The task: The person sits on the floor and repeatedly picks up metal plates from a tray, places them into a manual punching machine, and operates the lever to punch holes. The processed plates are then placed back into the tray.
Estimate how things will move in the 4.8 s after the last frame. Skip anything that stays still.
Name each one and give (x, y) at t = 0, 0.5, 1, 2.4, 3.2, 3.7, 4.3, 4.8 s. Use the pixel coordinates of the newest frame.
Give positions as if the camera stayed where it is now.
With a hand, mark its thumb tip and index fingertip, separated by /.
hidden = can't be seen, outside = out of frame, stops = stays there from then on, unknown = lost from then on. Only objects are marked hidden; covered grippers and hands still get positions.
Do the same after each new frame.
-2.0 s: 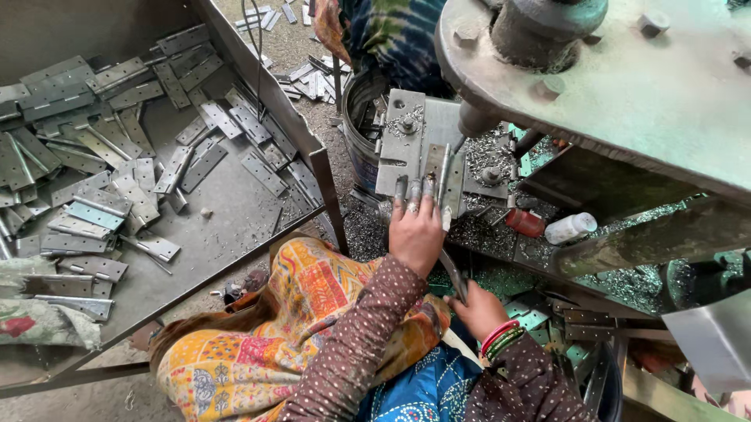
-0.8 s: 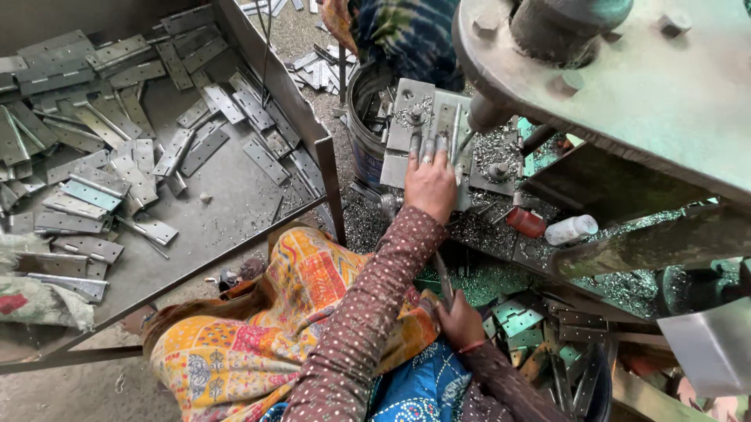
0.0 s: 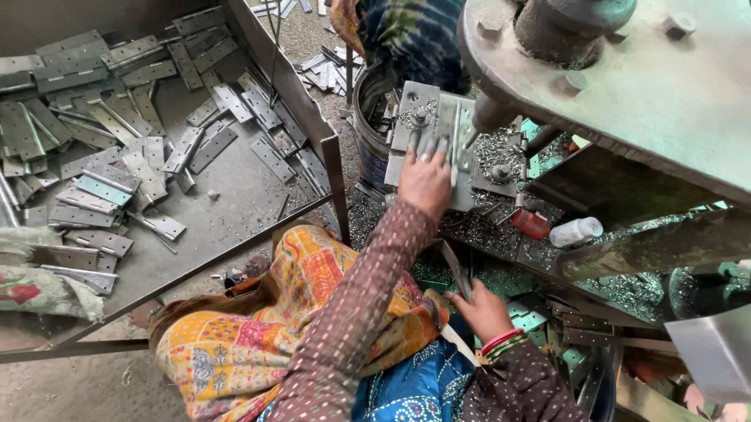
bent metal lever handle: (453, 263) (458, 268) (456, 264) (449, 275) (455, 256) (465, 249) (462, 236) (462, 236)
steel hinge plate: (454, 131) (475, 187) (452, 184) (461, 142) (462, 111) (466, 128) stops
left hand: (447, 177)/(448, 170) (469, 203)/(467, 197) (446, 211)/(435, 184) (453, 178)/(451, 169) (448, 158)/(447, 150) (404, 205)/(403, 179) (247, 408)/(253, 377) outside
right hand: (450, 297)/(470, 297) (449, 294)/(464, 293) (450, 295)/(469, 293) (440, 304)/(458, 299) (450, 290)/(470, 291) (498, 280)/(476, 291) (469, 326)/(469, 315) (480, 390)/(471, 359)

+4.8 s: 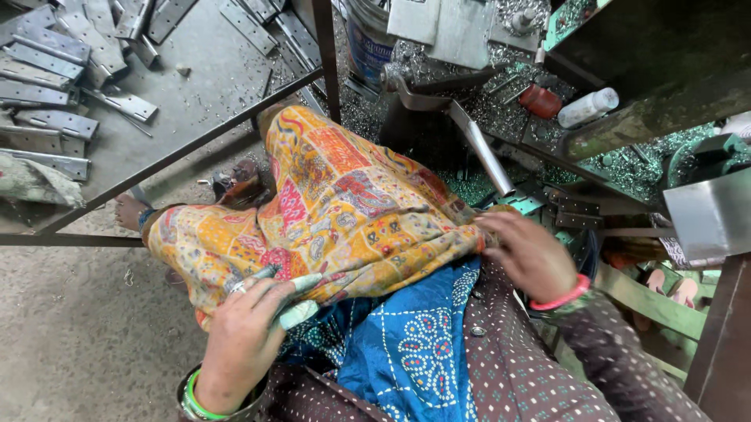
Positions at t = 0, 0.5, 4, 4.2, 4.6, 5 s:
steel hinge plate: hidden hidden (162, 37) (186, 43) outside outside
left hand: (274, 319)/(290, 285) (279, 332)/(303, 305) (178, 32)/(169, 3) (165, 47)/(171, 39) outside (420, 7)/outside
right hand: (489, 255)/(483, 224) (515, 258)/(500, 246) unknown

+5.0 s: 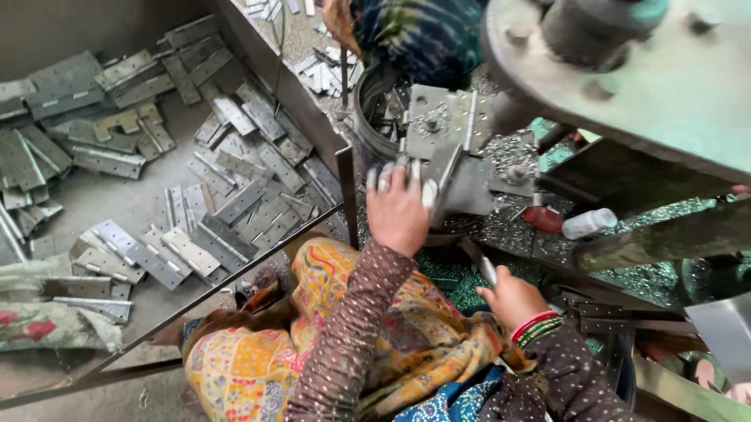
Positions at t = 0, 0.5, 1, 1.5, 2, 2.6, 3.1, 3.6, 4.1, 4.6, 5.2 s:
bent metal lever handle: (475, 254) (492, 269) (485, 268) (471, 249) (462, 240) (455, 242) (472, 246) (471, 252) (478, 253) (481, 256) (471, 273)
steel hinge plate: (441, 182) (482, 230) hidden hidden hidden hidden hidden hidden hidden hidden hidden
steel hinge plate: (224, 243) (224, 243) (224, 243) (224, 243) (228, 243) (233, 243) (220, 241) (358, 174) (462, 189) (465, 175) (470, 174)
left hand: (428, 189)/(416, 166) (461, 194)/(454, 171) (429, 203)/(420, 178) (229, 247)/(214, 237) (232, 201)/(233, 186) (231, 208)/(226, 196) (202, 231)/(203, 209) (320, 175)/(309, 157) (465, 225)/(445, 195) (469, 205)/(462, 183) (467, 201)/(462, 183)
right hand: (480, 288)/(501, 281) (478, 278)/(498, 245) (486, 287)/(490, 261) (484, 293)/(498, 261) (481, 284)/(498, 265) (474, 284)/(490, 268) (490, 289)/(507, 274) (479, 288)/(496, 277) (480, 286)/(499, 278) (478, 285)/(495, 273) (468, 300)/(481, 290)

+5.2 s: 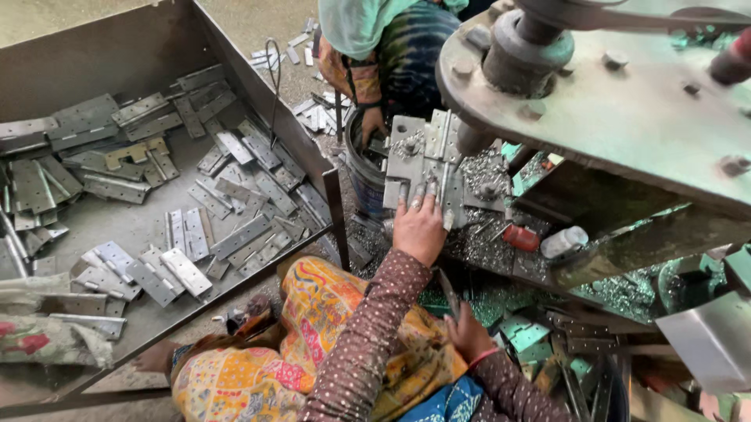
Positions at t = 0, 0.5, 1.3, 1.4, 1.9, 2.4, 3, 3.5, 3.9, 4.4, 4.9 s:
bent metal lever handle: (447, 288) (451, 272) (443, 266) (442, 264) (446, 263) (452, 268) (450, 282) (444, 289) (447, 286) (441, 293) (451, 289)
steel hinge plate: (442, 193) (440, 194) (432, 193) (432, 193) (432, 193) (432, 193) (439, 175) (434, 169) (440, 157) (436, 147) (432, 215)
left hand: (436, 217)/(431, 201) (426, 232)/(423, 213) (376, 302)/(368, 273) (375, 303)/(368, 275) (372, 289)/(365, 262) (400, 260)/(393, 235) (437, 204)/(433, 201) (432, 204)/(429, 196) (441, 197)/(437, 198) (436, 175)/(433, 177) (430, 246)/(427, 234)
right hand: (446, 315)/(459, 306) (453, 300)/(473, 290) (451, 295)/(470, 285) (451, 294)/(470, 284) (457, 291)/(476, 282) (456, 293)/(477, 284) (448, 306)/(465, 301) (441, 313)/(456, 305) (447, 316)/(463, 312) (442, 317)/(458, 313) (446, 311)/(465, 305)

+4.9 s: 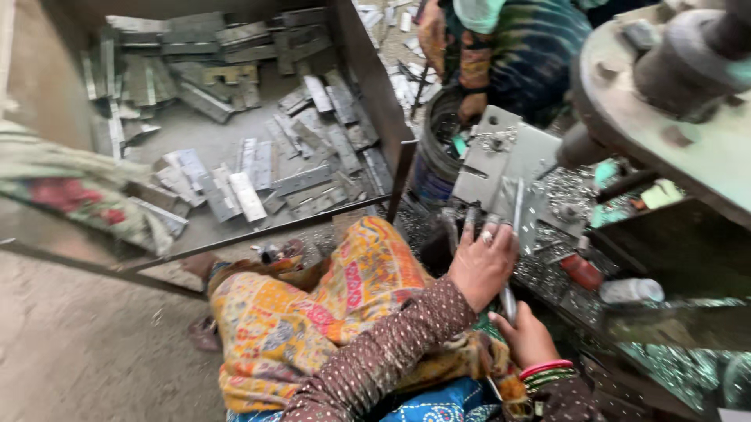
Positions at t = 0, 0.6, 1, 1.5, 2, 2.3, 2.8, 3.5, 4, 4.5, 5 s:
bent metal lever handle: (505, 293) (507, 287) (507, 293) (490, 302) (494, 296) (485, 298) (491, 296) (508, 285) (504, 279) (507, 297) (503, 290)
steel hinge plate: (515, 213) (508, 185) (525, 209) (526, 203) (528, 186) (530, 165) (545, 150) (537, 153) stops
steel hinge plate: (302, 181) (302, 181) (302, 181) (302, 181) (302, 181) (302, 181) (302, 181) (310, 179) (321, 160) (530, 230) (526, 202)
left hand: (507, 243)/(507, 230) (512, 212)/(517, 193) (516, 236)/(512, 215) (517, 222)/(518, 204) (524, 204)/(515, 195) (524, 194)/(520, 190) (529, 185)/(525, 188) (295, 185)/(295, 176) (308, 175)/(302, 153) (520, 244)/(518, 212) (514, 216)/(513, 207)
right hand: (493, 313)/(514, 314) (500, 314)/(520, 318) (498, 316)/(519, 319) (483, 323)/(500, 324) (489, 320)/(506, 319) (479, 317)/(495, 318) (477, 322)/(494, 317) (501, 318)/(523, 323) (498, 314)/(516, 317) (495, 316)/(514, 318) (493, 319)/(511, 321)

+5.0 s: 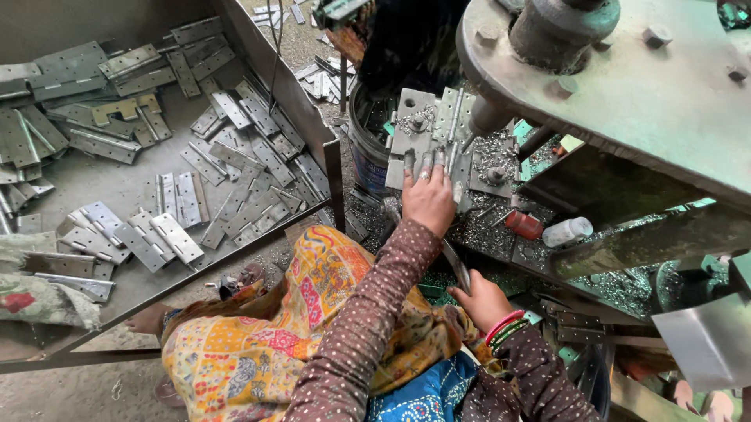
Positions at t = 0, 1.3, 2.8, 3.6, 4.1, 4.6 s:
steel hinge plate: (451, 173) (453, 161) (462, 132) (443, 156) (463, 164) (468, 168)
left hand: (443, 189)/(440, 181) (443, 183)/(441, 174) (448, 186)/(446, 182) (412, 187)/(424, 163) (452, 195)/(445, 177) (453, 202)/(446, 183)

